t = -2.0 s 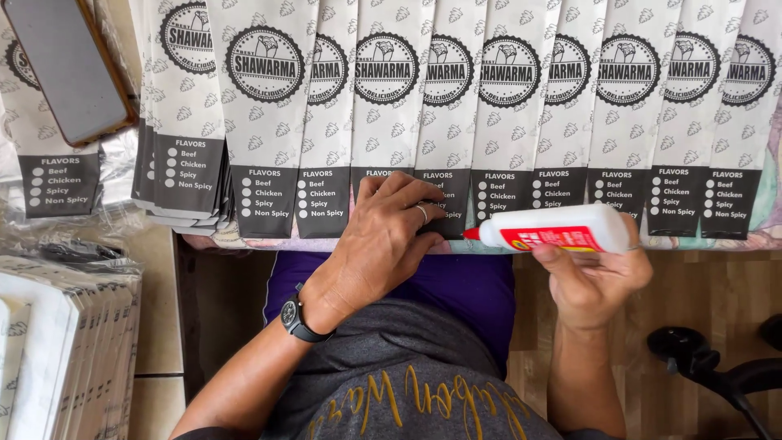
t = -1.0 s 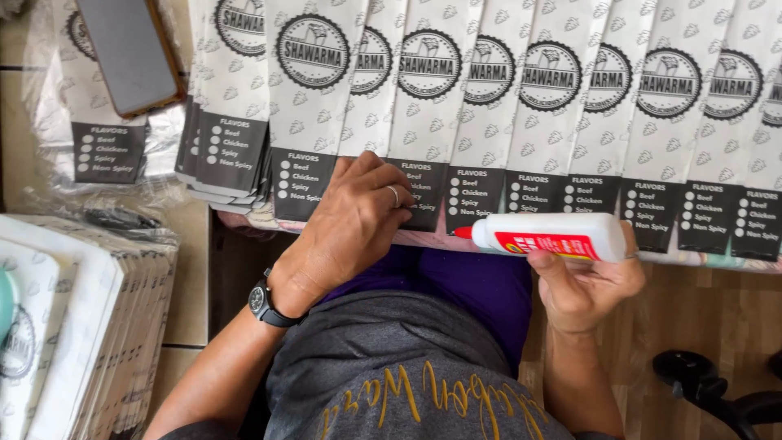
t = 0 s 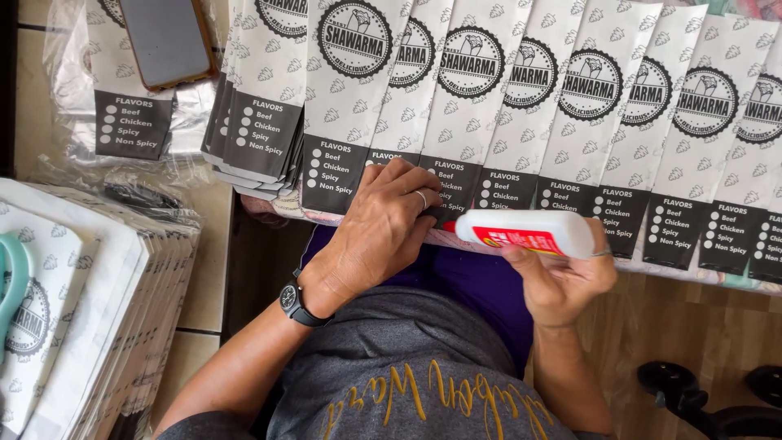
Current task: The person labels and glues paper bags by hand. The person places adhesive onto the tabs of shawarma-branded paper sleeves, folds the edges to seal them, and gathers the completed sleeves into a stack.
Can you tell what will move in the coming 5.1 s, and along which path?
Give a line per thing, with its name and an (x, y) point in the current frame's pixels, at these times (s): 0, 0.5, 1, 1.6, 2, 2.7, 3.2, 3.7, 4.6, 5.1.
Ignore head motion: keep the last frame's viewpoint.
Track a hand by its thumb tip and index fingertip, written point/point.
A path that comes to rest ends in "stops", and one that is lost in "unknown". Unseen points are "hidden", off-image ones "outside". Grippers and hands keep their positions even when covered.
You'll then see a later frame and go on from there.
white glue bottle with red tip: (522, 232) (551, 241) (456, 213) (481, 216) (453, 212) (408, 198) (410, 198) (379, 197) outside outside
left hand: (430, 217)/(435, 209) (409, 198)/(427, 208) (371, 233)/(375, 200) (374, 221)/(374, 198) (350, 198)/(375, 199) (323, 215)/(322, 195) (316, 218)/(319, 195) (307, 198)/(320, 192) (426, 168)/(431, 168) (678, 237)/(596, 244)
right hand: (515, 247)/(555, 229) (543, 251)/(587, 234) (448, 230)/(479, 210) (473, 232)/(511, 206) (443, 228)/(478, 203) (400, 215)/(430, 188) (400, 219)/(428, 191) (371, 216)/(398, 189) outside outside

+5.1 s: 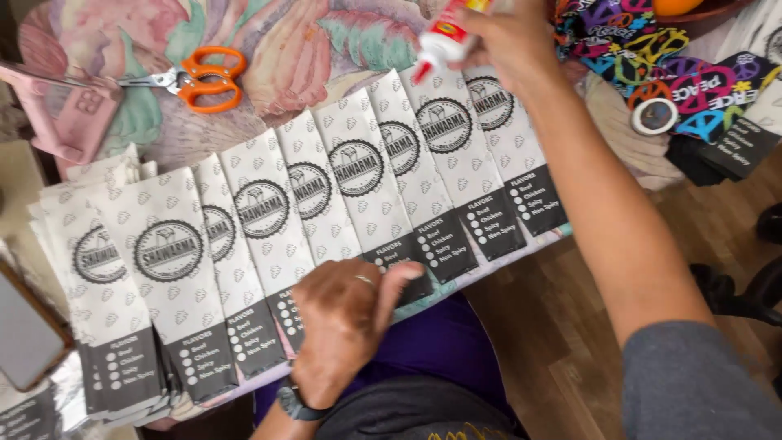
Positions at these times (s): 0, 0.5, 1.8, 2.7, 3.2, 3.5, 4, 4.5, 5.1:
white glue bottle with red tip: (455, 27) (400, 12) stops
left hand: (418, 273)/(370, 313) (519, 242)/(506, 251) (585, 214)/(576, 221) (589, 212)/(583, 199) (556, 235)/(556, 223) (558, 239)/(553, 242) (543, 231)/(537, 234) (560, 227)/(543, 218) (506, 261)/(505, 249)
right hand: (454, 15)/outside (541, 49)/(549, 54) (619, 194)/(629, 195) (622, 179)/(628, 175) (582, 224)/(578, 211) (582, 222)/(581, 222) (571, 215)/(589, 212) (571, 203)/(580, 202) (530, 243)/(524, 234)

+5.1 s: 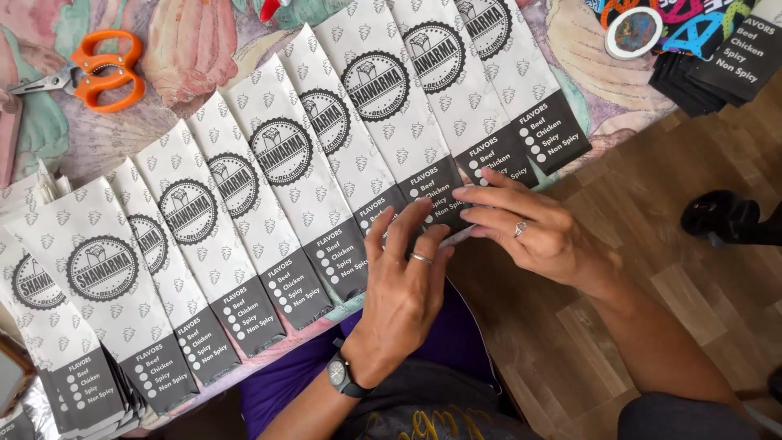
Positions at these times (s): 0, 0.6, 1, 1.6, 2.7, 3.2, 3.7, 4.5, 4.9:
shawarma paper sleeve: (345, 155) (345, 155) (345, 155) (345, 155) (345, 155) (338, 154) (341, 162) (330, 169) (319, 173)
left hand: (450, 245)/(445, 233) (444, 234)/(437, 242) (442, 233)/(434, 233) (436, 230)/(441, 220) (419, 243)/(434, 215) (384, 273)/(380, 262) (389, 274)/(385, 273) (388, 267)/(377, 260) (403, 260)/(385, 253)
right hand: (473, 223)/(464, 214) (470, 218)/(472, 216) (450, 212)/(460, 199) (470, 190)/(461, 195) (468, 203)/(445, 212) (406, 262)/(395, 251) (419, 251)/(416, 250) (402, 241)/(399, 226) (399, 242)/(393, 231)

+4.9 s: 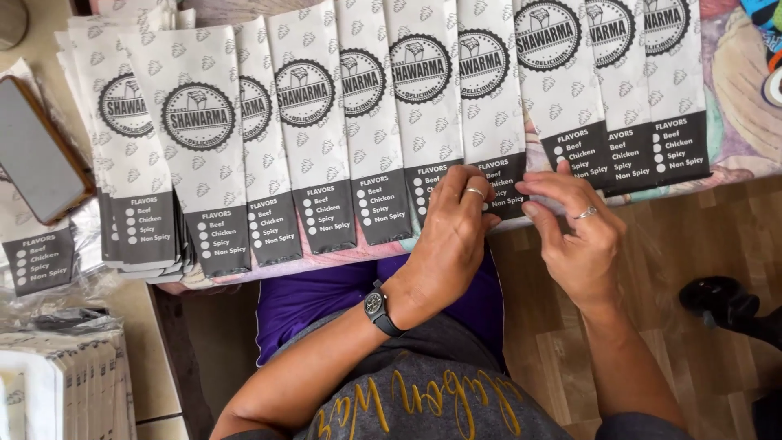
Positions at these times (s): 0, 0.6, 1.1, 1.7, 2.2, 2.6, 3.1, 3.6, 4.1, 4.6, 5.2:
shawarma paper sleeve: (313, 130) (313, 130) (313, 130) (313, 130) (313, 130) (313, 130) (313, 130) (313, 130) (313, 130) (313, 130) (375, 120)
shawarma paper sleeve: (369, 120) (369, 120) (369, 120) (369, 120) (369, 120) (389, 109) (401, 115) (403, 116) (407, 114) (410, 115) (449, 100)
shawarma paper sleeve: (426, 106) (425, 108) (429, 112) (429, 113) (423, 115) (463, 103) stops
left hand: (498, 219)/(489, 206) (433, 240)/(432, 225) (438, 236)/(433, 231) (435, 226)/(429, 226) (436, 226)/(436, 216) (433, 238)/(429, 213) (405, 246)/(413, 228) (406, 232)/(401, 238) (406, 233)/(400, 230) (388, 234)/(400, 220) (426, 248)/(400, 202)
right hand: (519, 197)/(523, 184) (458, 231)/(451, 219) (469, 224)/(470, 225) (462, 213)/(466, 199) (463, 214)/(461, 200) (509, 197)/(501, 186) (434, 235)/(430, 228) (434, 227)/(440, 228) (429, 218)/(435, 212) (434, 221)/(434, 219) (464, 216)/(458, 210)

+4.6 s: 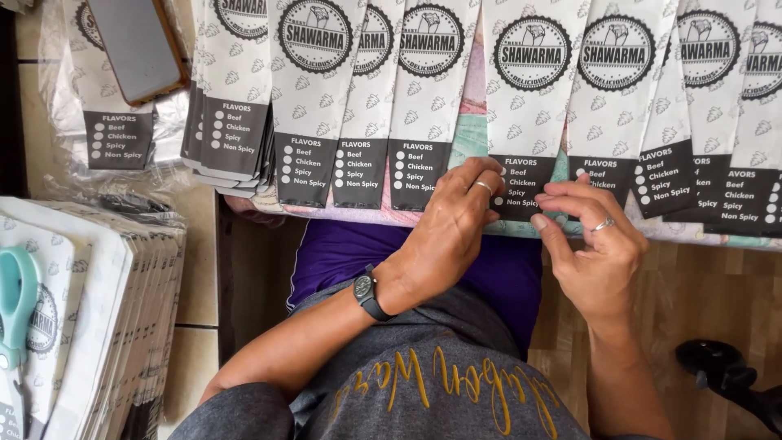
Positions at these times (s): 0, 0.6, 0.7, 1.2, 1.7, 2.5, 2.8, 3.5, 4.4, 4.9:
shawarma paper sleeve: (369, 81) (369, 81) (369, 81) (369, 81) (369, 81) (369, 81) (369, 81) (369, 81) (465, 82) (468, 89)
shawarma paper sleeve: (425, 83) (501, 87) (503, 85) (499, 89) (496, 88) (473, 92) (471, 96) (553, 83) stops
shawarma paper sleeve: (529, 93) (601, 106) stops
left hand: (479, 208)/(502, 196) (514, 231)/(506, 178) (487, 231)/(490, 190) (463, 222)/(467, 214) (467, 209)/(462, 209) (482, 191)/(485, 174) (493, 193)/(491, 178) (400, 198)/(433, 155) (443, 220)/(448, 203) (444, 212)/(441, 212)
right hand: (538, 206)/(542, 204) (578, 209)/(576, 201) (540, 217)/(541, 207) (494, 224)/(496, 215) (498, 211)/(502, 214) (492, 202)/(497, 192) (493, 208)/(502, 192) (494, 210)/(496, 196) (464, 218)/(465, 206) (475, 213)/(478, 214)

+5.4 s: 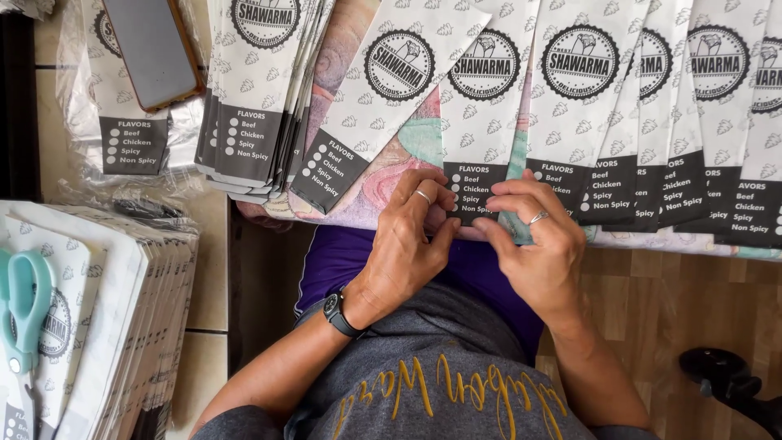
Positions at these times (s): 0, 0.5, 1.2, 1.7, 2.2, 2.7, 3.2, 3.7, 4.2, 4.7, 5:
shawarma paper sleeve: (379, 98) (379, 98) (477, 106) (491, 102) (471, 101) (469, 102) (468, 100) stops
shawarma paper sleeve: (483, 103) (478, 105) (535, 105) stops
left hand: (452, 220)/(445, 212) (448, 208)/(455, 195) (479, 234)/(467, 170) (431, 233)/(441, 207) (438, 230)/(441, 220) (439, 219)/(434, 222) (438, 217)/(426, 201) (440, 209)/(434, 190) (436, 223)/(448, 207) (419, 230)/(422, 212) (404, 231)/(413, 223)
right hand: (476, 213)/(489, 204) (482, 218)/(486, 210) (528, 218)/(518, 210) (455, 233)/(460, 217) (462, 233)/(464, 227) (469, 220)/(473, 226) (458, 212)/(460, 201) (465, 216)/(460, 200) (508, 227)/(501, 207) outside outside

